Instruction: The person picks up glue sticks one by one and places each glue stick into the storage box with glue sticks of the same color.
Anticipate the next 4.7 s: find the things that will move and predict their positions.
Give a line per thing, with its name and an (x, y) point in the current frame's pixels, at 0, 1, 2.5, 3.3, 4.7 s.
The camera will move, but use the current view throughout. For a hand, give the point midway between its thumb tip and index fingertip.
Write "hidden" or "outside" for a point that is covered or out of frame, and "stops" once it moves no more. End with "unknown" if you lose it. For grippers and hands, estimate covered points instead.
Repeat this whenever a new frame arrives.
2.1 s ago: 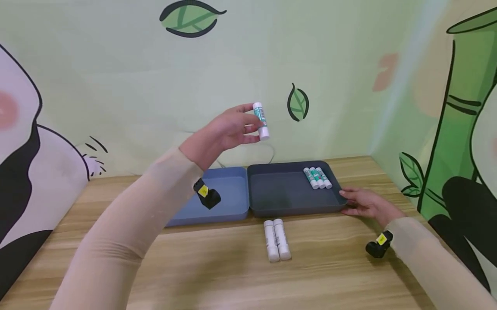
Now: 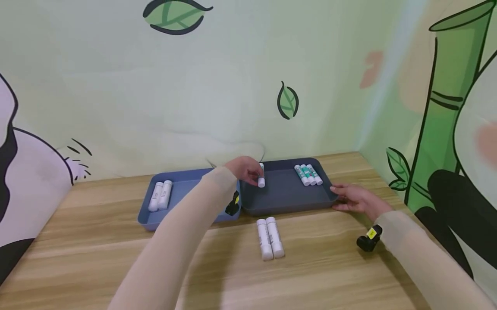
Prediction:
green-labeled glue stick: hidden (259, 182) (295, 177) stops

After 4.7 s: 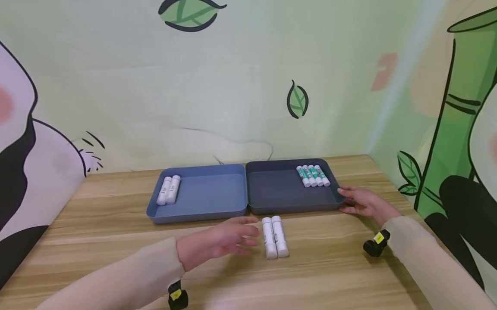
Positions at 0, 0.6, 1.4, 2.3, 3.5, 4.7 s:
white glue stick: (269, 238) (269, 238) (271, 237) (270, 241) (235, 155) (209, 158)
left hand: (255, 221) (263, 223) (267, 224) (265, 226) (234, 147) (211, 153)

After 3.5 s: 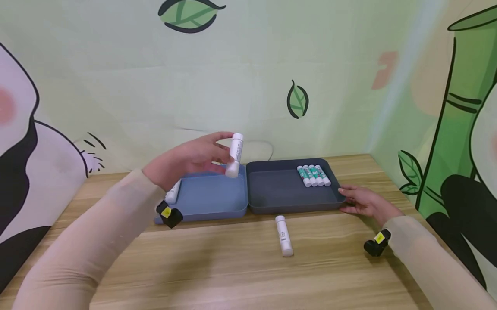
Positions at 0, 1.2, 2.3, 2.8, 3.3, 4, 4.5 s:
white glue stick: (235, 155) (209, 158) (203, 178) (199, 187) (199, 186) (182, 189) (182, 189)
left hand: (234, 148) (211, 153) (207, 173) (202, 181) (203, 184) (202, 159) (212, 144)

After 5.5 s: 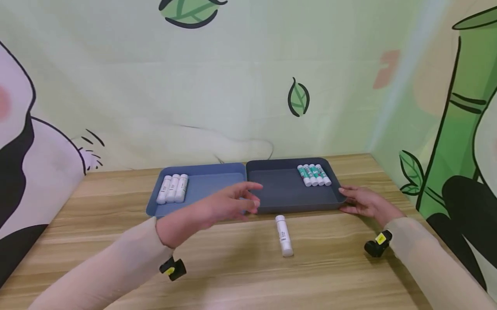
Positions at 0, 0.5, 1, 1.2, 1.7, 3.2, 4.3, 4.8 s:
white glue stick: (284, 235) (284, 235) (284, 235) (284, 235) (282, 234) (263, 181) (211, 147) (207, 157)
left hand: (257, 192) (273, 216) (276, 219) (277, 220) (276, 221) (262, 170) (216, 138) (212, 150)

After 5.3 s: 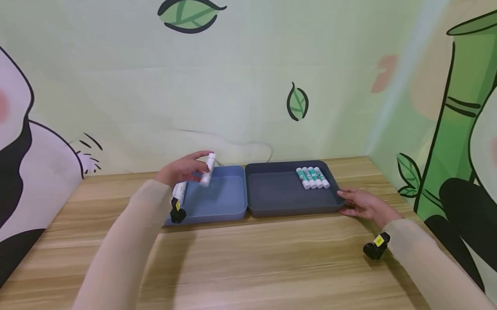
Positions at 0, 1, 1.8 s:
white glue stick: (208, 170) (206, 186) (206, 188)
left hand: (213, 162) (211, 182) (208, 184)

